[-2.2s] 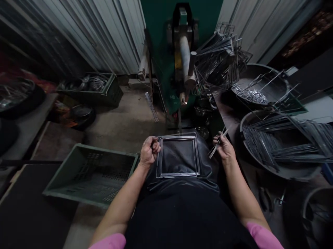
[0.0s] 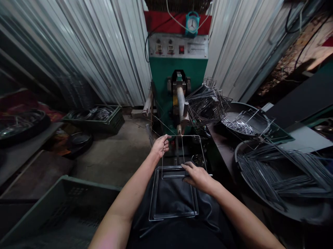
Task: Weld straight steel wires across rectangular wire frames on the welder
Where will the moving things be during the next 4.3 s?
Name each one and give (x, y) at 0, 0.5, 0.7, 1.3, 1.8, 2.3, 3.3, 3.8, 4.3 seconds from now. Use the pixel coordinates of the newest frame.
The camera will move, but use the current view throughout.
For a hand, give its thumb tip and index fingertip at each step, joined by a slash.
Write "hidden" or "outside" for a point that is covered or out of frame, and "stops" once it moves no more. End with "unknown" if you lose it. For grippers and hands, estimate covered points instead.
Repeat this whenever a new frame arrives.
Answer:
rectangular wire frame with cross wires: (184, 156) (183, 155) (182, 156) (182, 154) (183, 155) (193, 155) (198, 156) (193, 153) (190, 127)
bunch of straight steel wires: (191, 176) (188, 173) (202, 170) (220, 167) (222, 162) (176, 180) (178, 177) (215, 158) (213, 130)
left hand: (169, 134)/(170, 137) (165, 145)/(170, 146) (164, 161)/(167, 161) (165, 158)/(166, 158) (166, 159)/(167, 159) (177, 158)/(178, 159) (179, 157)/(180, 159) (179, 154)/(178, 157) (181, 128)/(179, 131)
right hand: (186, 180)/(179, 165) (184, 182)/(179, 165) (199, 172)/(195, 167) (217, 166)/(217, 164) (211, 165)/(212, 161) (184, 186)/(178, 167) (183, 179)/(177, 167) (211, 162)/(209, 159) (206, 131)/(205, 131)

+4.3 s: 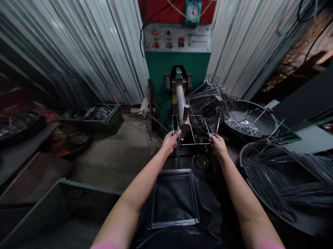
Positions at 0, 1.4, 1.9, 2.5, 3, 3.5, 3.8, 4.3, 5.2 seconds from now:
rectangular wire frame with cross wires: (191, 130) (190, 130) (182, 127) (178, 152) (170, 163) (160, 169) (164, 168) (168, 168) (169, 165)
bunch of straight steel wires: (216, 133) (214, 134) (204, 128) (205, 157) (217, 167) (207, 168) (184, 193) (179, 193) (180, 186)
left hand: (181, 131)/(178, 134) (179, 130)/(176, 133) (171, 127)/(167, 131) (167, 152)/(165, 154) (156, 164)/(156, 163) (147, 170)/(147, 169) (150, 170)/(151, 167) (154, 168)/(154, 167) (155, 164)/(156, 163)
right hand: (208, 134)/(207, 134) (207, 135)/(206, 135) (197, 131)/(197, 131) (199, 161)/(198, 159) (214, 169)/(213, 165) (201, 175)/(200, 170) (185, 199)/(178, 175) (185, 198)/(178, 175) (186, 192)/(180, 171)

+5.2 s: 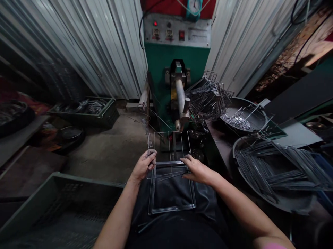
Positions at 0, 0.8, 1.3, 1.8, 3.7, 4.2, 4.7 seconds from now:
rectangular wire frame with cross wires: (169, 155) (169, 153) (168, 136) (168, 125) (165, 121) (154, 151) (147, 115)
bunch of straight steel wires: (180, 174) (178, 171) (195, 135) (187, 125) (186, 123) (208, 167) (205, 164)
left hand: (156, 154)/(156, 153) (156, 154)/(155, 153) (156, 136)/(155, 136) (157, 124)/(156, 125) (157, 120)/(155, 121) (141, 155)/(142, 154) (146, 124)/(147, 124)
right hand: (185, 178)/(179, 160) (184, 176)/(178, 158) (190, 139)/(189, 138) (177, 124)/(180, 126) (176, 119)/(179, 120) (204, 166)/(204, 164) (202, 167)/(201, 165)

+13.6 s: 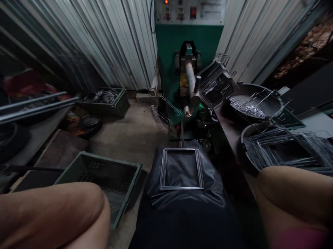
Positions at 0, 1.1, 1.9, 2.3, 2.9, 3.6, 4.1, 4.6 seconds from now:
bunch of straight steel wires: hidden hidden (214, 152) (213, 150) (213, 144) (200, 151) stops
plain rectangular wire frame: (181, 169) (181, 169) (183, 170) (181, 169) (174, 169) (180, 166) (181, 158) (181, 158)

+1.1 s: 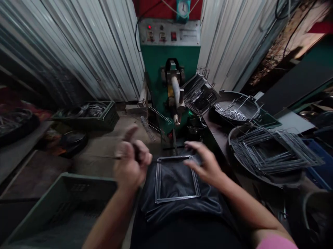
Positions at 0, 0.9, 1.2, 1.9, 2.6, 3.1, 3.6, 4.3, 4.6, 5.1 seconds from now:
bunch of straight steel wires: hidden (205, 156) (203, 155) (203, 149) (192, 157) (188, 158) (190, 157) (189, 157) (191, 157) (204, 154)
plain rectangular wire frame: (177, 178) (177, 179) (174, 178) (168, 179) (173, 175) (174, 166) (174, 166) (174, 166) (174, 166) (173, 170)

